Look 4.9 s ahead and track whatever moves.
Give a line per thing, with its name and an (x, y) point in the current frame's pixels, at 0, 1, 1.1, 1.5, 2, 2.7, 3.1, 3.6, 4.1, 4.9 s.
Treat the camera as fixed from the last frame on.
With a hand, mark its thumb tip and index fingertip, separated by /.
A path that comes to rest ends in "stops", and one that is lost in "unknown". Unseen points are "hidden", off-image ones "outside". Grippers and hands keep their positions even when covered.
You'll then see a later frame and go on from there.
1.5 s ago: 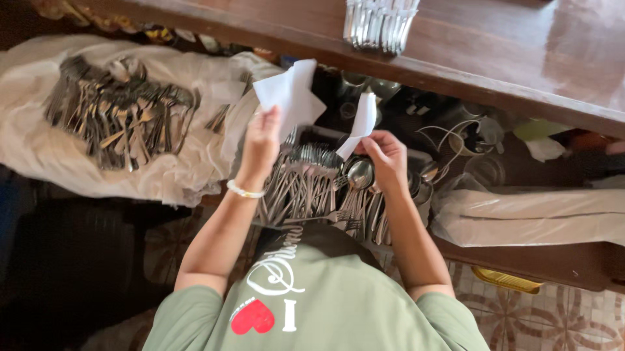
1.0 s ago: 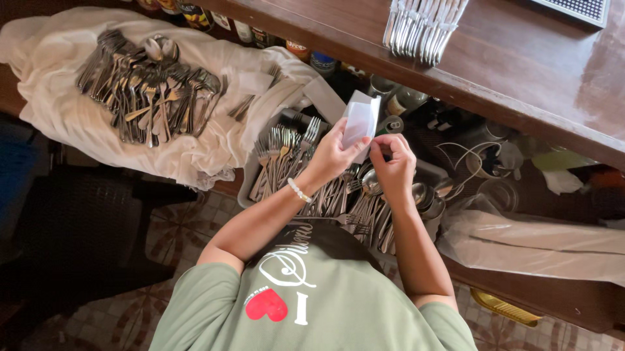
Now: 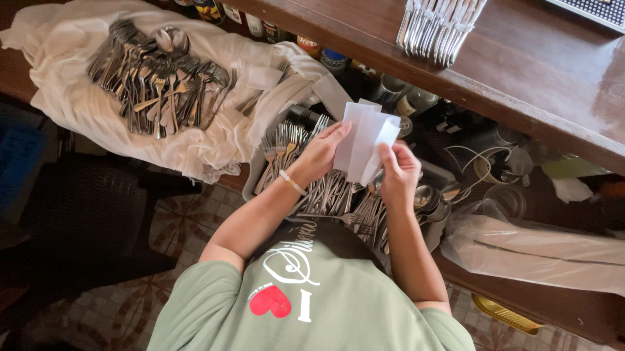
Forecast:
white paper napkins: (366, 140) (290, 114) (268, 108) (252, 118) (268, 115) (336, 142) (337, 148) (336, 144) (287, 86) (300, 127)
folded white paper napkin: hidden hidden hidden (323, 92) (336, 94) (345, 148) (343, 159) (343, 156) hidden hidden
left hand: (345, 125)/(358, 124) (275, 105)/(279, 99) (257, 104)/(263, 94) (247, 117)/(249, 107) (263, 116)/(268, 107) (325, 127)/(337, 124) (321, 125)/(337, 123) (328, 134)/(336, 123) (285, 113)/(286, 102) (292, 129)/(290, 115)
right hand: (385, 146)/(381, 146) (342, 108)/(344, 104) (334, 104)/(336, 98) (329, 96)/(329, 95) (355, 98)/(353, 88) (359, 155)/(358, 152) (357, 159)/(358, 156) (359, 155)/(357, 149) (342, 182)/(347, 185) (442, 190)/(441, 190)

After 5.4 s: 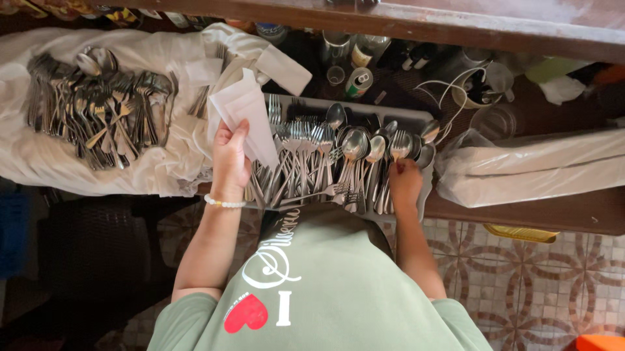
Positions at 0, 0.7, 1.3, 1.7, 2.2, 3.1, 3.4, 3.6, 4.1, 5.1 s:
white paper napkins: (245, 115) (243, 123) (250, 121) (249, 121) (273, 117) (272, 131) (282, 128) (288, 132) (288, 135) (260, 130)
metal spoon and fork pair: (400, 154) (413, 151) (401, 161) (402, 151) (347, 137) (308, 147) (310, 146) (314, 150) (307, 151) (291, 130)
left hand: (245, 121)/(242, 105) (244, 127)/(241, 111) (249, 125)/(247, 111) (247, 125)/(246, 111) (273, 128)/(275, 110) (266, 125)/(282, 123) (277, 130)/(293, 122) (286, 134)/(295, 118) (288, 146)/(301, 138) (244, 140)/(259, 129)
right hand: (394, 162)/(399, 163) (411, 158)/(409, 159) (401, 159)/(395, 162) (402, 155)/(398, 153) (355, 149)/(354, 147) (320, 156)/(320, 152) (320, 156)/(321, 151) (318, 155)/(319, 151) (325, 159)/(322, 146) (308, 136)/(297, 124)

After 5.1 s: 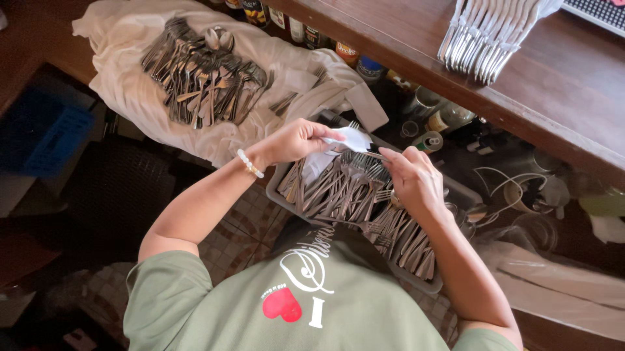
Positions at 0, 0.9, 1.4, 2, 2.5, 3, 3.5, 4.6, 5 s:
white paper napkins: (342, 142) (354, 132) (362, 132) (368, 143) (355, 142) (342, 147) (348, 163) (336, 123) (351, 161)
metal spoon and fork pair: (371, 153) (390, 115) (402, 130) (404, 152) (386, 151) (356, 171) (359, 191) (367, 135) (364, 192)
left hand: (324, 145)/(341, 141) (321, 126)/(334, 111) (341, 130)/(352, 120) (344, 140)/(363, 129) (336, 134)/(351, 122) (339, 120)/(353, 102) (348, 142)/(368, 140) (318, 105)/(334, 92) (349, 139)/(366, 137)
right hand: (387, 164)/(383, 150) (390, 129)/(389, 124) (334, 179)/(330, 144) (351, 145)/(354, 141) (371, 164)/(377, 134) (356, 187)/(351, 186) (369, 157)/(365, 151) (360, 153)/(355, 153) (372, 143)/(360, 145)

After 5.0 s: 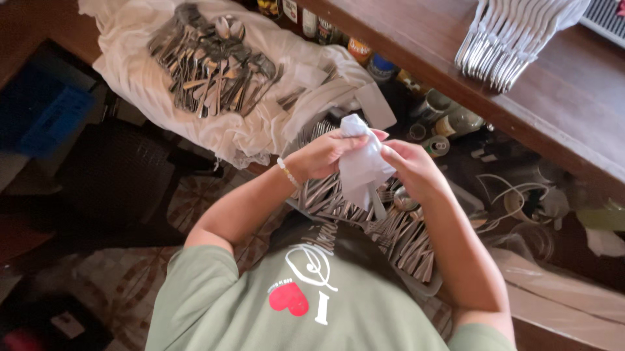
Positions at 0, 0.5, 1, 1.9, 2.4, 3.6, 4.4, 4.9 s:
white paper napkins: (362, 161) (362, 155) (371, 163) (357, 135) (369, 139) (365, 119) (356, 112) (368, 127)
metal spoon and fork pair: (373, 193) (367, 173) (380, 183) (365, 158) (369, 164) (360, 148) (356, 143) (361, 157)
left hand: (363, 139)/(380, 137) (366, 134)/(385, 130) (374, 139)/(392, 135) (365, 133)/(380, 125) (366, 132)/(378, 131) (355, 125)/(362, 148) (370, 123)/(359, 142) (383, 150)/(364, 162)
right hand: (386, 144)/(373, 145) (358, 180)/(378, 138) (382, 149)/(374, 142) (370, 164)/(371, 140) (376, 147)/(369, 145) (347, 179)/(348, 172) (348, 183)/(350, 179) (352, 206)/(350, 202)

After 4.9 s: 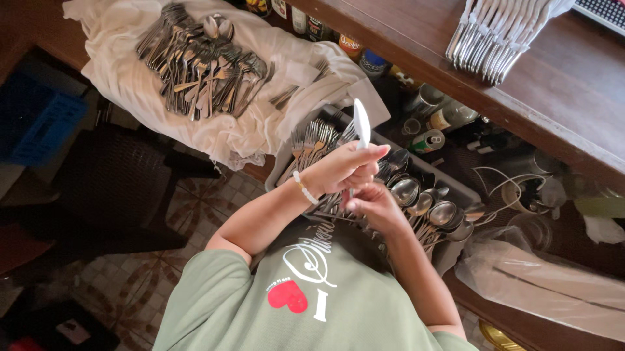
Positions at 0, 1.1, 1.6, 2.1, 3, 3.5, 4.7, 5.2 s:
white paper napkins: (361, 125) (370, 113) (376, 115) (384, 105) (542, 16) (565, 7) (565, 7) hidden
metal spoon and fork pair: (356, 154) (365, 144) (371, 145) (378, 143) (526, 40) (538, 40) (538, 40) hidden
white paper napkins: hidden hidden hidden hidden hidden hidden (397, 99) (432, 135)
left hand: (378, 147)/(359, 160) (364, 141)/(373, 142) (373, 154)/(376, 150) (379, 149)/(388, 145) (328, 155)/(333, 148) (327, 154)/(332, 149) (339, 137)/(343, 134) (427, 151)/(422, 136)
right hand: (349, 204)/(348, 200) (353, 181)/(355, 181) (356, 176)/(363, 177) (371, 180)/(366, 174) (515, 48)/(519, 47) (395, 94)/(394, 89) (402, 110)/(400, 109) (418, 159)/(420, 156)

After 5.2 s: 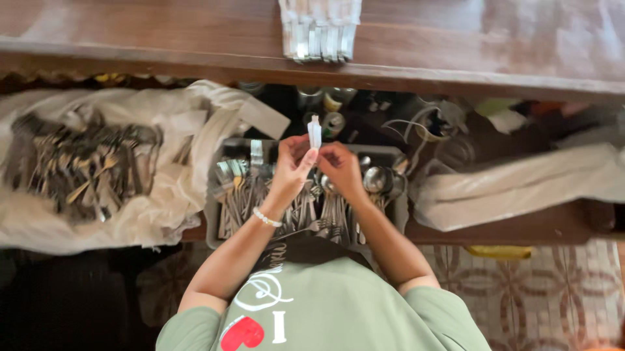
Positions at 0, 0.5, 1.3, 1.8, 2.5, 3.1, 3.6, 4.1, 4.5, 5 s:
white paper napkins: (314, 134) (327, 147) (312, 155) (258, 118) (304, 131) (307, 152) (303, 153) (230, 153) (184, 178) (203, 163)
left hand: (314, 152)/(305, 140) (312, 148)/(317, 143) (289, 144)/(305, 144) (271, 138)/(281, 143) (304, 151)/(307, 144) (283, 141)/(298, 137) (289, 146)/(298, 137) (203, 149)/(207, 139) (176, 176)/(178, 163) (200, 166)/(203, 157)
right hand: (318, 158)/(319, 155) (336, 162)/(332, 160) (335, 164)/(325, 157) (326, 154)/(326, 151) (316, 151)/(321, 146) (324, 154)/(322, 155) (313, 159)/(313, 158) (280, 127)/(281, 124) (260, 120)/(261, 118) (283, 117)/(282, 114)

